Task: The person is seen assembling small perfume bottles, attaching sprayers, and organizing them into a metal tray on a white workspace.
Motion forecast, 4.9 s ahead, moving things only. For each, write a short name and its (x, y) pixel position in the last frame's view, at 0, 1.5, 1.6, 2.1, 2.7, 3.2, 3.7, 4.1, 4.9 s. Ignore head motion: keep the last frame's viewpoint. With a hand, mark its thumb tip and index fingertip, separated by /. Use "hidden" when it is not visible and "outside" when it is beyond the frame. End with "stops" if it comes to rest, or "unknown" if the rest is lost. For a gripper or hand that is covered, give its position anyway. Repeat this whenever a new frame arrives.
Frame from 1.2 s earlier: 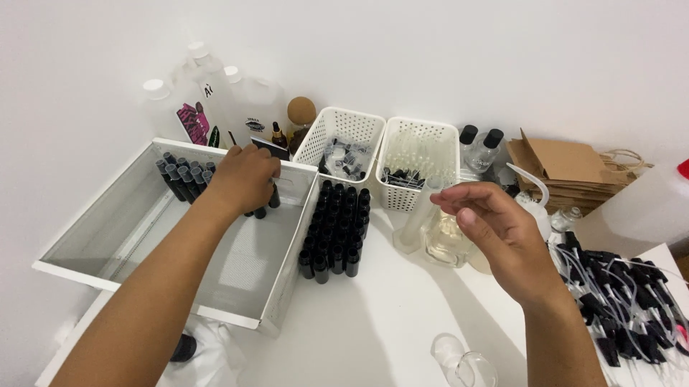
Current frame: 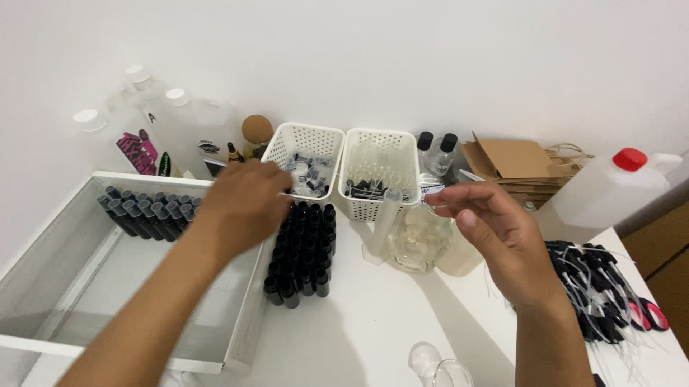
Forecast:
large clear glass bottle: (420, 236) (422, 245) (422, 251) (435, 276) (443, 275) (456, 259) (447, 256) (449, 253) (452, 250)
translucent plastic measuring cylinder: (383, 225) (389, 240) (391, 248) (390, 250) (392, 247) stops
left hand: (281, 198)/(285, 193) (374, 277)/(374, 250) (377, 285)/(376, 256) stops
right hand: (462, 213)/(447, 195) (415, 265)/(452, 196) (415, 272)/(452, 204) (423, 297)/(462, 254) (428, 301)/(474, 255) (449, 293)/(457, 219) (445, 287)/(435, 213) (444, 283)/(432, 213) (453, 282)/(433, 215)

